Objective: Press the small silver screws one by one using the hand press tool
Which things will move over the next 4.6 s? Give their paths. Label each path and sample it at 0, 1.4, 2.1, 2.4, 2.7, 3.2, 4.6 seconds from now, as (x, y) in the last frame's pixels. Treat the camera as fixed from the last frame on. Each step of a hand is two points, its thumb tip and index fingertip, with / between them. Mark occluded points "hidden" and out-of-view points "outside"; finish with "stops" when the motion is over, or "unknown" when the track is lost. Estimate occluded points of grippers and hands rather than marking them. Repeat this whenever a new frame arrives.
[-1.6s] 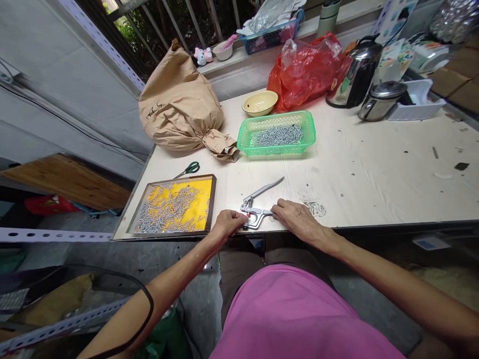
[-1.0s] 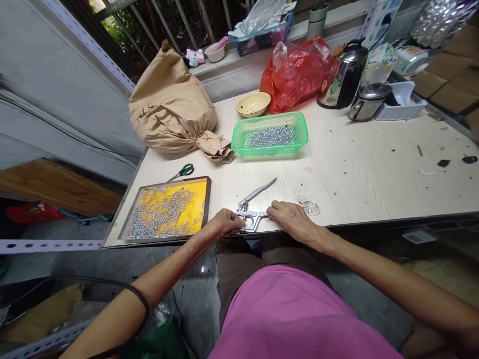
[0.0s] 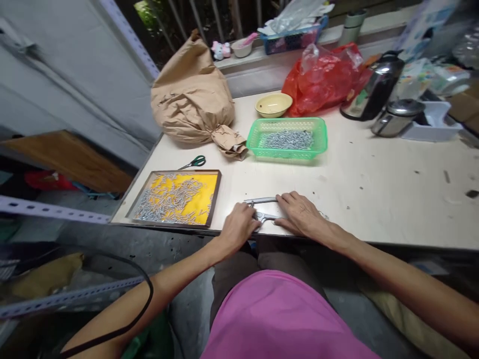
silver hand press tool: (263, 212) (248, 216) (249, 218) (253, 218) (253, 218) (258, 212) (257, 212)
small silver screw: hidden hidden hidden hidden (222, 206) (245, 215) (247, 220)
left hand: (260, 221)/(258, 214) (292, 252)/(290, 232) (209, 208)/(211, 212) (205, 209)/(208, 211) (219, 208)/(220, 209) (247, 213)/(245, 215) (253, 220)/(238, 226)
right hand: (278, 220)/(277, 200) (258, 206)/(257, 207) (241, 222)/(238, 224) (232, 204)/(232, 207) (264, 138)/(261, 127) (276, 221)/(279, 225) (277, 220)/(276, 220)

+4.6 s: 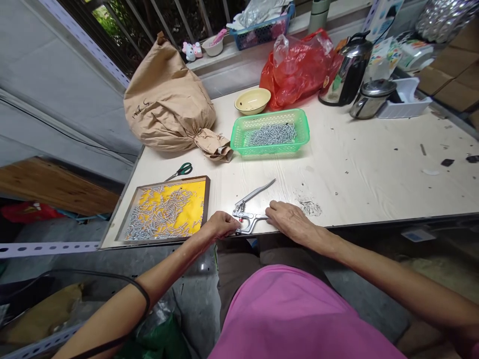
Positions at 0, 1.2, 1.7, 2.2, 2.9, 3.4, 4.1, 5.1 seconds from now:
silver hand press tool: (250, 214) (259, 211) (253, 204) (236, 200) (242, 208) (244, 215) (244, 210) (244, 209)
small silver screw: hidden hidden hidden hidden hidden hidden (204, 205) (236, 217)
left hand: (247, 224)/(232, 232) (254, 220)/(261, 199) (252, 204)/(252, 205) (258, 214)/(264, 205) (197, 227)/(201, 223) (199, 209)/(203, 214) (205, 210)/(207, 208) (239, 216)/(233, 223)
right hand: (271, 219)/(270, 219) (264, 223)/(261, 201) (260, 207)/(260, 205) (259, 186)/(261, 185) (236, 224)/(237, 227) (228, 138)/(229, 131) (260, 213)/(260, 218) (263, 213)/(259, 215)

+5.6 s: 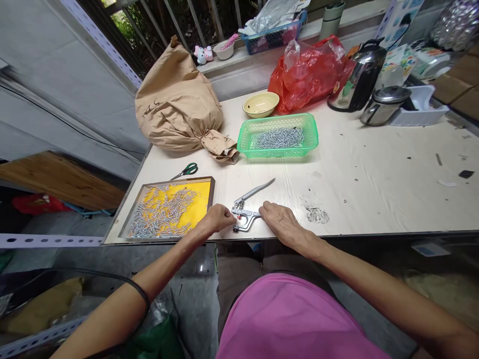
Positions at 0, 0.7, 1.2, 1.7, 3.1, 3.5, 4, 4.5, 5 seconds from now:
silver hand press tool: (248, 211) (248, 214) (248, 215) (248, 215) (261, 211) (247, 217) (245, 223) (246, 220) (256, 210)
left hand: (236, 222)/(230, 227) (247, 227)/(235, 232) (245, 229)/(235, 234) (245, 228)/(236, 233) (260, 217)/(259, 208) (280, 237)/(278, 226) (283, 244)/(277, 228) (196, 227)/(199, 227) (199, 220)/(201, 222)
right hand: (269, 216)/(265, 219) (265, 224)/(257, 192) (265, 226)/(258, 196) (266, 224)/(262, 199) (267, 216)/(269, 207) (269, 194)/(272, 196) (194, 230)/(196, 229) (253, 223)/(252, 221) (265, 216)/(268, 216)

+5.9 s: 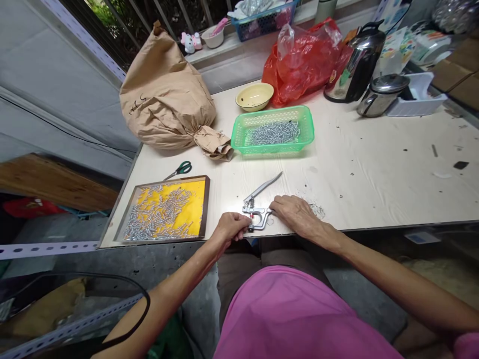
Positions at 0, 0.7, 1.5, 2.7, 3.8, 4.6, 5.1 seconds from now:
silver hand press tool: (260, 207) (260, 208) (269, 207) (250, 221) (266, 206) (264, 202) (265, 203)
small silver screw: hidden hidden hidden hidden (245, 215) (248, 209) (254, 212)
left hand: (251, 220)/(249, 225) (254, 221)/(249, 227) (269, 216)/(269, 196) (254, 231)/(257, 223) (242, 215)/(240, 221) (247, 210)/(247, 214) (257, 210)/(253, 216)
right hand: (277, 210)/(275, 213) (276, 214)/(263, 184) (276, 213)/(265, 191) (273, 193)/(273, 195) (289, 177)/(284, 182) (283, 210)/(275, 209) (283, 209)/(274, 208)

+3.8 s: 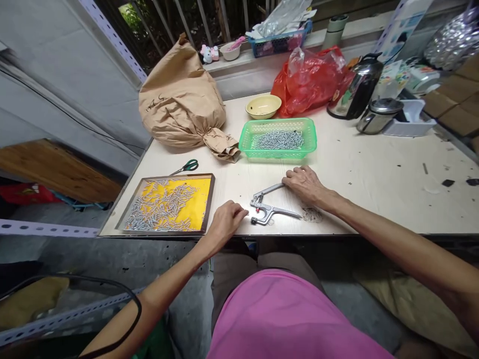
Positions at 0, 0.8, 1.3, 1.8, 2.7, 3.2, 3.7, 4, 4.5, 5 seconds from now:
silver hand press tool: (268, 206) (266, 203) (266, 204) (265, 203) (266, 205) (275, 205) (270, 202) (258, 206) (254, 201) (255, 212)
left hand: (245, 211)/(243, 217) (250, 208)/(250, 212) (260, 209)/(255, 214) (264, 213)/(255, 216) (256, 208)/(250, 215) (274, 213)/(274, 198) (269, 210)/(273, 203) (275, 221)/(281, 221) (232, 207)/(235, 205) (225, 199)/(231, 196)
right hand: (292, 181)/(287, 185) (284, 210)/(276, 209) (284, 209)/(276, 208) (282, 210)/(277, 210) (281, 210)/(273, 191) (283, 211)/(278, 197) (277, 208)/(273, 197) (277, 187)/(277, 188) (251, 215)/(251, 218) (239, 192)/(235, 193)

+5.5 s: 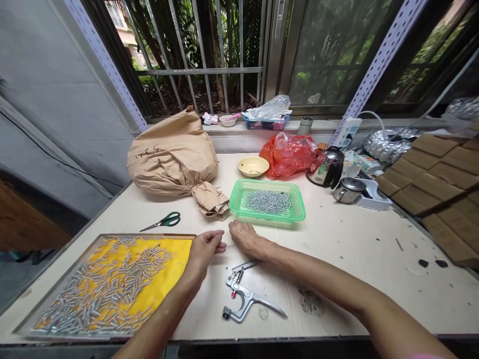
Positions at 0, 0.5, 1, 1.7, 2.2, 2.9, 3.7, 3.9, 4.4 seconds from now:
silver hand press tool: (248, 294) (248, 294) (248, 294) (252, 292) (247, 283) (246, 287) (244, 291) stops
small silver screw: hidden hidden hidden hidden (235, 311) (238, 315) (240, 324) stops
left hand: (224, 236)/(223, 234) (241, 198)/(240, 191) (151, 268)/(157, 267) (170, 274)/(172, 274) (238, 308)/(233, 318) (242, 314)/(236, 327) (249, 324)/(241, 334) stops
right hand: (236, 232)/(231, 233) (257, 202)/(253, 202) (257, 239)/(257, 241) (271, 317)/(274, 315) (273, 291)/(270, 293) (267, 299)/(267, 289) (263, 305)/(253, 270) (263, 306)/(253, 272) (264, 265)/(263, 268)

